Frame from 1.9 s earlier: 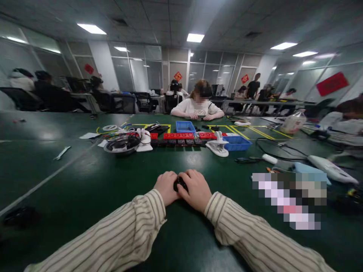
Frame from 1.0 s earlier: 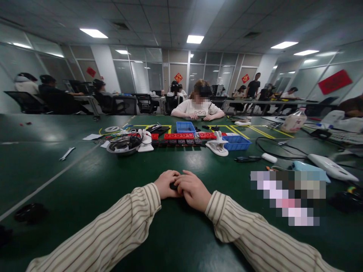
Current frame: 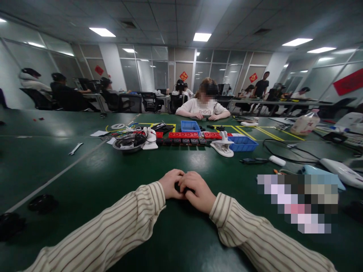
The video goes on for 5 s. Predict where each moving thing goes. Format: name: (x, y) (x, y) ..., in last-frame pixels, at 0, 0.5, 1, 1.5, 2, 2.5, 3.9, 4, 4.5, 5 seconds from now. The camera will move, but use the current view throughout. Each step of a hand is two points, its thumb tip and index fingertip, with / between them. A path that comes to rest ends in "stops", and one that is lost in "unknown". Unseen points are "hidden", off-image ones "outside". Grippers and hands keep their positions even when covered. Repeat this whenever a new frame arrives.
black round plastic knob: (180, 187) (187, 189) (186, 187) (185, 188) (185, 188) (182, 188) (189, 188) (188, 189) stops
left hand: (185, 197)/(186, 188) (187, 206)/(191, 174) (191, 199)/(186, 186) (189, 205)/(190, 180) (188, 203)/(183, 188) (186, 203)/(185, 187) (196, 207)/(186, 188) (194, 203)/(185, 189) (188, 205)/(189, 188) (192, 202)/(183, 190)
right hand: (187, 191)/(182, 194) (188, 185)/(183, 176) (183, 188)/(182, 183) (186, 185)/(180, 182) (181, 191)/(185, 185) (187, 194)/(185, 196) (182, 188)/(189, 183) (183, 192)/(189, 185) (191, 196)/(181, 202) (183, 194)/(188, 186)

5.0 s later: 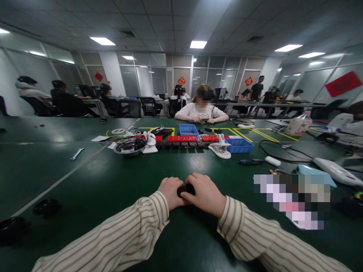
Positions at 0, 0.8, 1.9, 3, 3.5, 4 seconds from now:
left hand: (191, 202)/(182, 192) (193, 210)/(187, 184) (194, 208)/(187, 191) (189, 206)/(189, 190) (187, 209)/(192, 186) (186, 206)/(188, 190)
right hand: (183, 194)/(188, 187) (180, 192)/(186, 182) (181, 192)/(188, 186) (185, 194)/(183, 191) (186, 201)/(179, 197) (183, 196)/(183, 190)

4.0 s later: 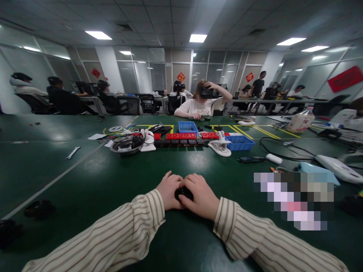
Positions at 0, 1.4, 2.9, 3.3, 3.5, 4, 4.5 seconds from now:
right hand: (181, 197)/(181, 191) (189, 198)/(183, 205) (179, 193)/(182, 188) (187, 198)/(179, 204) (187, 199)/(175, 196) (183, 193)/(182, 188) (189, 204)/(179, 205)

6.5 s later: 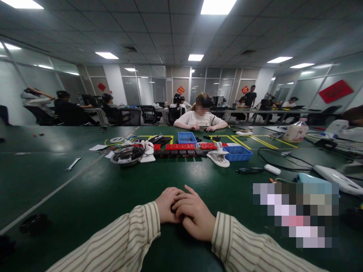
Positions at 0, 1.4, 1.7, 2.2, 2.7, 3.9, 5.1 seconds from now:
black round plastic knob: (178, 210) (184, 206) (180, 209) (183, 206) (176, 207) (178, 213) (185, 208)
left hand: (181, 222)/(188, 202) (189, 222)/(183, 202) (184, 220)/(185, 206) (187, 223)/(184, 195) (181, 218)/(183, 204) (184, 225)/(187, 198) (185, 226)/(185, 193)
right hand: (185, 217)/(178, 222) (175, 210)/(182, 201) (186, 212)/(179, 213) (175, 212)/(179, 198) (184, 213)/(176, 215) (180, 221)/(171, 216) (179, 208)/(178, 194)

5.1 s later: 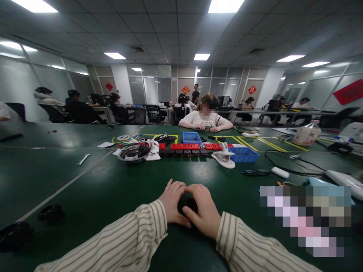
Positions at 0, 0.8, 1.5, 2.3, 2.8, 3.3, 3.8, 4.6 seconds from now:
black round plastic knob: (189, 206) (184, 212) (180, 207) (186, 208) (187, 209) (186, 207) (186, 209) (179, 206)
left hand: (190, 225)/(190, 192) (187, 225)/(194, 198) (186, 223)/(190, 206) (189, 220)/(190, 202) (190, 227)/(192, 196) (188, 219)/(188, 203) (186, 226)/(192, 196) (186, 223)/(189, 208)
right hand: (185, 207)/(183, 192) (190, 217)/(181, 217) (191, 215)/(186, 223) (188, 208)/(184, 204) (186, 212)/(181, 199) (185, 208)/(185, 202) (187, 215)/(179, 200) (192, 221)/(184, 225)

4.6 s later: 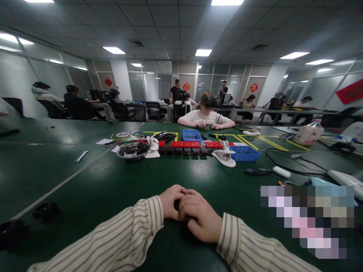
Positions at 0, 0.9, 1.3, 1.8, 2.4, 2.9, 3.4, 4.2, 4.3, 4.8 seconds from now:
black round plastic knob: (179, 206) (182, 207) (185, 207) (184, 207) (186, 206) (181, 207) (186, 205) (185, 210) (186, 208) (182, 209)
left hand: (185, 222)/(188, 207) (183, 221)/(187, 205) (186, 226)/(191, 190) (184, 220)/(189, 202) (188, 225)/(189, 197) (183, 220)/(188, 204) (190, 227)/(189, 197) (185, 226)/(192, 194) (188, 227)/(191, 194) (184, 223)/(189, 207)
right hand: (191, 221)/(184, 225) (186, 213)/(178, 207) (182, 213)/(179, 194) (188, 213)/(181, 206) (178, 214)/(184, 199) (189, 217)/(180, 216) (178, 212)/(184, 197) (188, 218)/(178, 206) (181, 216)/(181, 197) (189, 219)/(181, 219)

